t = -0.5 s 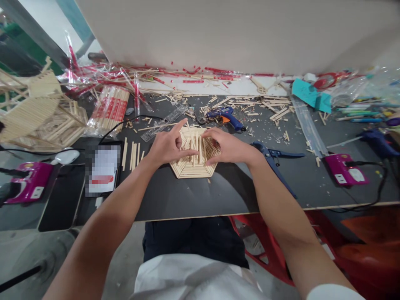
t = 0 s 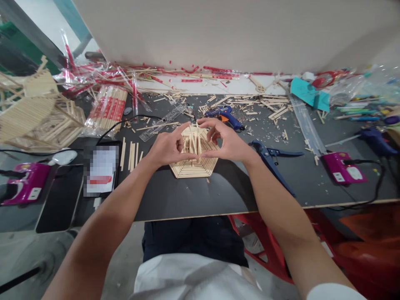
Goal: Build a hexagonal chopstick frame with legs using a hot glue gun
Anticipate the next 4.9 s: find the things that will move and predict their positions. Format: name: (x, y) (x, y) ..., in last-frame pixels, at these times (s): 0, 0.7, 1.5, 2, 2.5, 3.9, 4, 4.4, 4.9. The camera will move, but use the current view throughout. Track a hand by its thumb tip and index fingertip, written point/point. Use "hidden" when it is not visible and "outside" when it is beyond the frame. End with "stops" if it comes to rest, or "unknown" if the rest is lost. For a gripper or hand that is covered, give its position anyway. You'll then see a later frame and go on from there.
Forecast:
small bundle of wooden chopstick pieces: (197, 144) (195, 143) (195, 141) (195, 140) (196, 140) (195, 141) (195, 141) (195, 141) (195, 136)
left hand: (198, 159)/(190, 123) (199, 162)/(192, 124) (200, 159)/(194, 122) (198, 162)/(195, 122) (200, 162)/(195, 123) (198, 163)/(197, 125) (198, 163)/(197, 125) (197, 162)/(198, 125) (199, 158)/(193, 117)
right hand: (201, 156)/(200, 131) (198, 160)/(194, 133) (199, 160)/(195, 131) (198, 158)/(198, 132) (200, 159)/(197, 132) (199, 159)/(197, 132) (199, 160)/(197, 132) (198, 160)/(198, 133) (199, 156)/(195, 123)

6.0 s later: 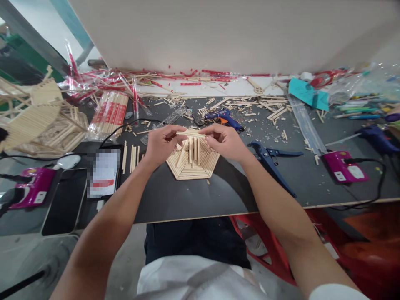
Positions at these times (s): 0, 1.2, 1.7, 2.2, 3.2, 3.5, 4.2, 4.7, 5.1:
blue hot glue gun: (224, 118) (226, 117) (223, 117) (221, 118) (214, 118) (218, 116) (228, 111) (216, 116) (215, 116)
left hand: (187, 136)/(184, 131) (185, 136)/(184, 141) (184, 131)/(185, 138) (184, 131)/(185, 138) (187, 129)/(184, 127) (181, 122)/(176, 123) (182, 127)/(178, 126) (183, 131)/(181, 129) (182, 131)/(182, 129)
right hand: (205, 141)/(199, 136) (222, 122)/(227, 114) (219, 125)/(228, 117) unknown

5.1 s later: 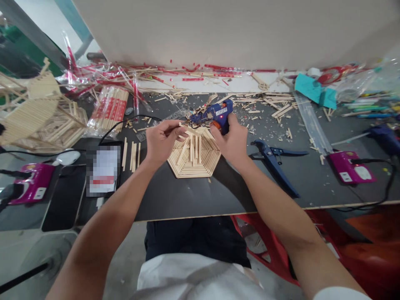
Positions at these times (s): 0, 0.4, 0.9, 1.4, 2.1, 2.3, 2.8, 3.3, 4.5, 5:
blue hot glue gun: (218, 112) (218, 112) (218, 112) (218, 111) (219, 112) (219, 111) (219, 111) (221, 111) (225, 123) (225, 123)
small bundle of wooden chopstick pieces: (187, 129) (186, 129) (184, 128) (184, 127) (182, 125) (182, 124) (179, 122) (178, 120) (181, 120) (185, 125)
left hand: (184, 128)/(183, 126) (183, 127)/(183, 125) (181, 126)/(181, 123) (181, 125)/(180, 123) (181, 120)/(177, 121) (179, 119)/(175, 120) (178, 117)/(173, 119) (175, 114)/(170, 117) (171, 115)/(169, 115) (175, 119)/(174, 119)
right hand: (211, 125)/(222, 128) (212, 126)/(223, 128) (213, 126)/(222, 128) (213, 127)/(222, 126) (215, 126)/(222, 126) (215, 126)/(222, 125) (217, 126)/(222, 123) (217, 124)/(222, 121) (197, 137)/(200, 126) (199, 135)/(197, 133)

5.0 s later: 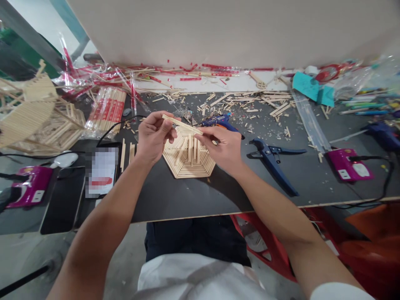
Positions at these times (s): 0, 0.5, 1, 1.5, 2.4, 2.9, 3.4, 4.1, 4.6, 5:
small bundle of wooden chopstick pieces: (182, 125) (183, 125) (164, 113) (115, 93) (167, 117) (183, 129) (183, 128) (187, 132) (189, 133) (191, 133)
single wooden chopstick piece: hidden hidden hidden (148, 167) (196, 119) (188, 126) (185, 127) (189, 131) (191, 133) hidden
left hand: (172, 119)/(171, 119) (172, 118)/(171, 119) (160, 109)/(160, 109) (108, 87)/(111, 88) (167, 113)/(165, 114) (187, 129)/(184, 131) (187, 131)/(186, 133) (194, 137)/(191, 139) (196, 138)/(193, 140) (197, 141)/(193, 141)
right hand: (197, 136)/(194, 133) (197, 135)/(195, 135) (187, 144)/(188, 138) (152, 159)/(152, 162) (196, 134)/(198, 129) (196, 136)/(195, 134) (194, 138)/(191, 137) (193, 140)/(192, 142) (193, 141)/(193, 144) (191, 141)/(194, 147)

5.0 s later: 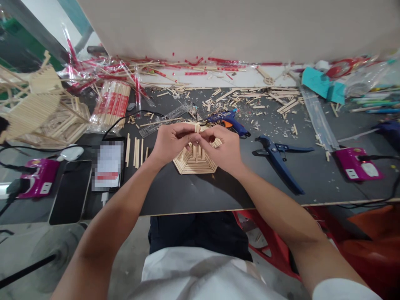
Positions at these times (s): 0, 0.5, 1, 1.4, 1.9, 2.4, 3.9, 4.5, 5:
small bundle of wooden chopstick pieces: (197, 128) (199, 131) (188, 122) (196, 130) (201, 133) (202, 135) (203, 138) (198, 126) (188, 124)
left hand: (204, 136)/(199, 137) (205, 135)/(200, 137) (194, 121)/(190, 125) (196, 135)/(193, 134) (193, 138)/(202, 136) (193, 140)/(202, 142) (189, 143)/(201, 141) (200, 134)/(203, 134) (193, 123)/(196, 122)
right hand: (197, 136)/(200, 142) (197, 138)/(203, 142) (197, 137)/(196, 137) (206, 130)/(203, 128) (202, 138)/(204, 134) (200, 139)/(204, 139) (196, 147)/(199, 140) (210, 127)/(207, 125) (225, 164)/(208, 166)

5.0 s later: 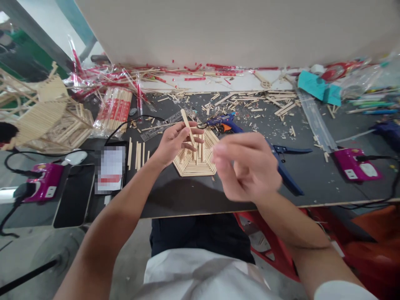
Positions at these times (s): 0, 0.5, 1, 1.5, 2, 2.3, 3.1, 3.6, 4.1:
small bundle of wooden chopstick pieces: (188, 128) (187, 127) (185, 129) (187, 130) (188, 127) (187, 129) (199, 132) stops
left hand: (193, 127)/(195, 126) (187, 125)/(191, 126) (185, 124)/(189, 125) (191, 127)/(193, 127) (195, 128)/(190, 128) (200, 131)/(192, 131) (197, 135)/(198, 134) stops
right hand: (223, 166)/(206, 168) (218, 175)/(198, 185) (208, 137)/(202, 136) (203, 141)/(198, 136) (203, 145)/(209, 128) (204, 140)/(203, 137) (208, 134)/(204, 132) stops

